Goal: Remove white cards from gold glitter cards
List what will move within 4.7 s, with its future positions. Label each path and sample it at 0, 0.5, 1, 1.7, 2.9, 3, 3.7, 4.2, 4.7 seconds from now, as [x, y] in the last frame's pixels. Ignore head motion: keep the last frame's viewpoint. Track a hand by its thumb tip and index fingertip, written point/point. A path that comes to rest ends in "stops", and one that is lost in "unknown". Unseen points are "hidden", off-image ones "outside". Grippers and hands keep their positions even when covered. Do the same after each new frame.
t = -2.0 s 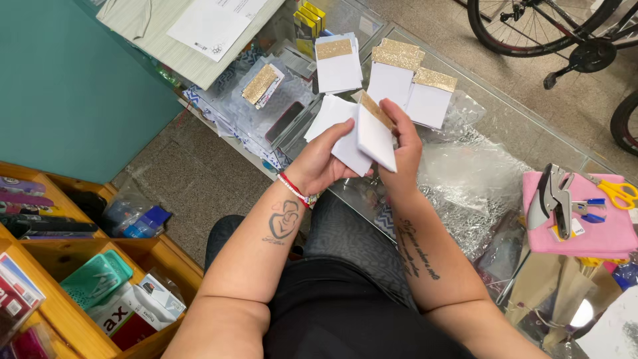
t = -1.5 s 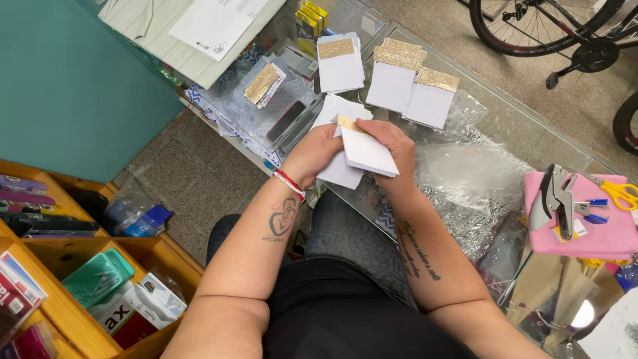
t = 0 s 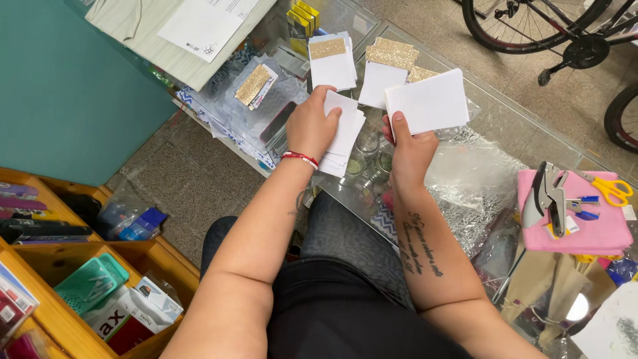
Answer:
gold glitter folded card: [390, 106] [374, 116] [378, 109] [363, 109] [368, 117] [350, 121] hidden hidden [376, 122]
white cards: [343, 125] [328, 110] [328, 110] [328, 110] [328, 110] [328, 110] [328, 110] [328, 110] hidden
white cards: hidden hidden [361, 116] [340, 116] [351, 158] [341, 171] [352, 159] [353, 160] [345, 132]
white cards: [430, 103] [409, 102] [374, 111] [353, 110] [368, 136] [354, 148] [381, 124] [390, 114] [416, 106]
left hand: [337, 113]/[332, 92] [358, 107]/[362, 109] [355, 114]/[360, 109] [347, 107]/[347, 104] [351, 133]/[352, 133] [352, 133]/[355, 135] [355, 139]/[357, 132] [355, 141]/[359, 130] [346, 120]/[337, 108]
right hand: [397, 108]/[394, 113] [386, 116]/[385, 114] [375, 132]/[381, 98] [350, 144]/[372, 99] [363, 129]/[369, 107] [348, 141]/[356, 115] [368, 131]/[368, 138] [363, 126]/[371, 119] [387, 112]/[393, 115]

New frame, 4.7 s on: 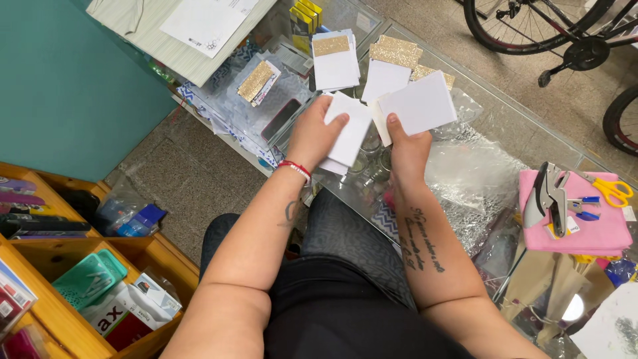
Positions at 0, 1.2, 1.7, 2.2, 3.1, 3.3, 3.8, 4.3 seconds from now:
gold glitter folded card: [379, 120] [375, 113] [392, 97] hidden hidden hidden hidden hidden
white cards: [348, 130] [333, 108] [333, 108] [333, 108] [333, 108] [333, 108] [333, 108] hidden
white cards: hidden hidden [366, 107] [359, 131] [346, 162] [348, 161] [352, 160] [343, 125]
white cards: [420, 105] [377, 118] [387, 97] [400, 112] [374, 128] [379, 124] [388, 119] [430, 104]
left hand: [350, 118]/[341, 106] [367, 117]/[369, 112] [361, 114]/[362, 114] [357, 134]/[358, 128] [350, 139]/[351, 143] [353, 137]/[355, 142] [356, 141]/[360, 140] [338, 111]/[335, 100]
right hand: [391, 110]/[397, 113] [373, 135]/[385, 96] [363, 138]/[372, 104] [384, 125]/[393, 110] [358, 135]/[364, 143] [361, 132]/[368, 144] [364, 126]/[371, 119] [397, 106]/[412, 115]

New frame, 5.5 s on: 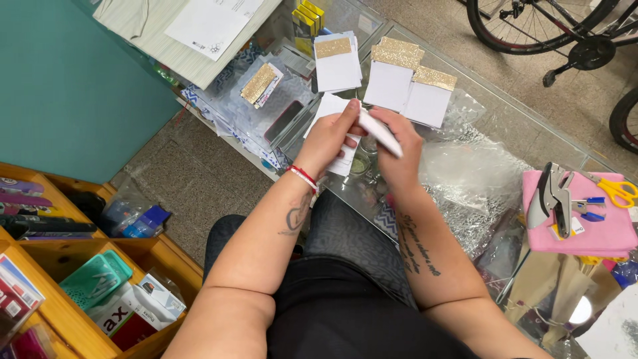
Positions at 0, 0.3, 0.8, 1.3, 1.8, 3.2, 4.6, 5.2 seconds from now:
gold glitter folded card: [365, 113] [349, 112] [359, 121] [403, 105] [388, 108] [361, 123] [263, 79] [268, 75]
white cards: [380, 134] [352, 150] [348, 152] [345, 131] [343, 119] stops
left hand: [357, 100]/[364, 125] [358, 122]/[358, 126] [362, 129]/[364, 132] [342, 115]/[336, 111] [338, 109]/[326, 83] [366, 126]/[366, 119] [251, 63]/[268, 74] [273, 79]/[256, 75]
right hand: [376, 129]/[369, 112] [370, 135]/[357, 110] [366, 133]/[366, 119] [410, 112]/[408, 109] [395, 116]/[391, 111] [376, 124]/[368, 125] [388, 144]/[384, 140] [375, 136]/[370, 133]

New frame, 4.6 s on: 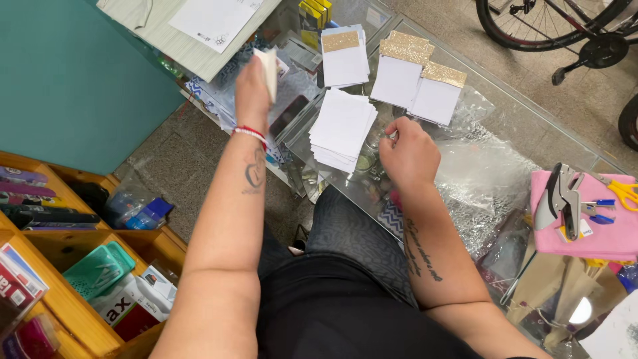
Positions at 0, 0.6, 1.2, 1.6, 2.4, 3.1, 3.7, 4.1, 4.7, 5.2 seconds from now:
gold glitter folded card: [340, 41] [340, 41] [340, 41] [349, 48] [336, 107] [334, 141] [343, 152] [332, 146] [314, 137] [285, 126]
white cards: [345, 66] [345, 66] [345, 66] [356, 74] [363, 129] [326, 183] [346, 180] [361, 171] [357, 120] [334, 131]
white cards: hidden hidden hidden hidden hidden hidden [333, 188] [337, 189] [313, 165] [291, 153]
left hand: [255, 56]/[273, 68] [277, 73]/[260, 69] [340, 71]/[334, 37] [333, 57]/[339, 42] [339, 116]/[337, 99] [307, 126]/[345, 122] [318, 135]/[354, 141] [343, 157]/[361, 161] [295, 128]/[328, 132] [262, 119]/[296, 115]
right hand: [393, 142]/[389, 137] [381, 134]/[375, 130] [381, 133]/[375, 127] [383, 132]/[376, 128] [364, 145]/[366, 138] [326, 200]/[333, 179] [358, 183]/[352, 167] [378, 169]/[373, 161] [384, 125]/[370, 112] [340, 160]/[341, 131]

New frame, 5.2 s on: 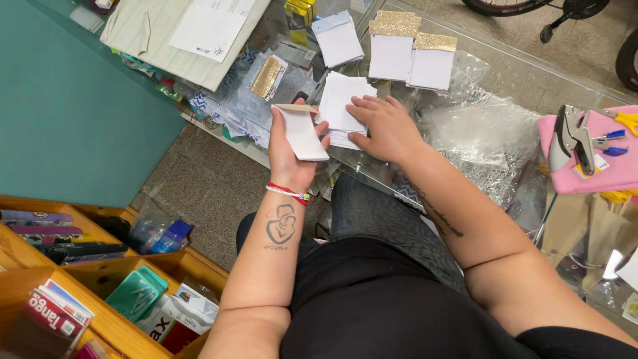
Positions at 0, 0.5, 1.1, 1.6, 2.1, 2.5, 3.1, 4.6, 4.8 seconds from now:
gold glitter folded card: [296, 108] [341, 97] [352, 111] [344, 132] [317, 118] [296, 107] [309, 114] [339, 117] [342, 121]
white cards: [304, 137] [335, 146] [338, 159] [342, 164] [332, 148] [346, 105] [349, 93] stops
left hand: [272, 108]/[302, 101] [320, 112]/[347, 119] [331, 117]/[358, 126] [345, 141]/[349, 146] [311, 123]/[318, 123] [289, 110]/[294, 105] [308, 117]/[307, 114] [340, 126]/[339, 130] [342, 126]/[346, 124]
right hand: [351, 136]/[347, 109] [351, 127]/[342, 108] [346, 136]/[351, 130] [352, 145]/[352, 145] [353, 142]/[352, 139] [360, 85]/[357, 79] [337, 111]/[327, 121] [340, 128]/[342, 129] [344, 127]/[344, 129]

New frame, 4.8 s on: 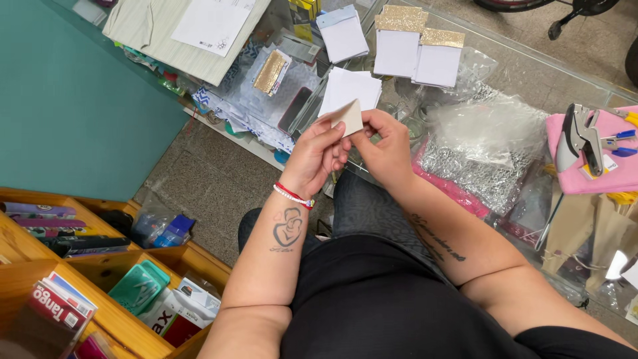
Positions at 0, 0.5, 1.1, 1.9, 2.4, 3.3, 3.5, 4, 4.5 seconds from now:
left hand: [345, 123]/[349, 121] [346, 128]/[341, 118] [338, 126]/[334, 117] [345, 127]/[339, 114] [348, 125]/[352, 125] [355, 127]/[354, 116] [354, 127]/[349, 118] [352, 128]/[346, 120] [354, 130]/[351, 123]
right hand: [347, 124]/[347, 127] [356, 124]/[355, 135] [350, 131]/[352, 140] [349, 133]/[353, 131] [351, 130]/[353, 128] [354, 127]/[359, 138] [352, 131]/[354, 140] [360, 133]/[361, 138] [359, 131]/[363, 135]

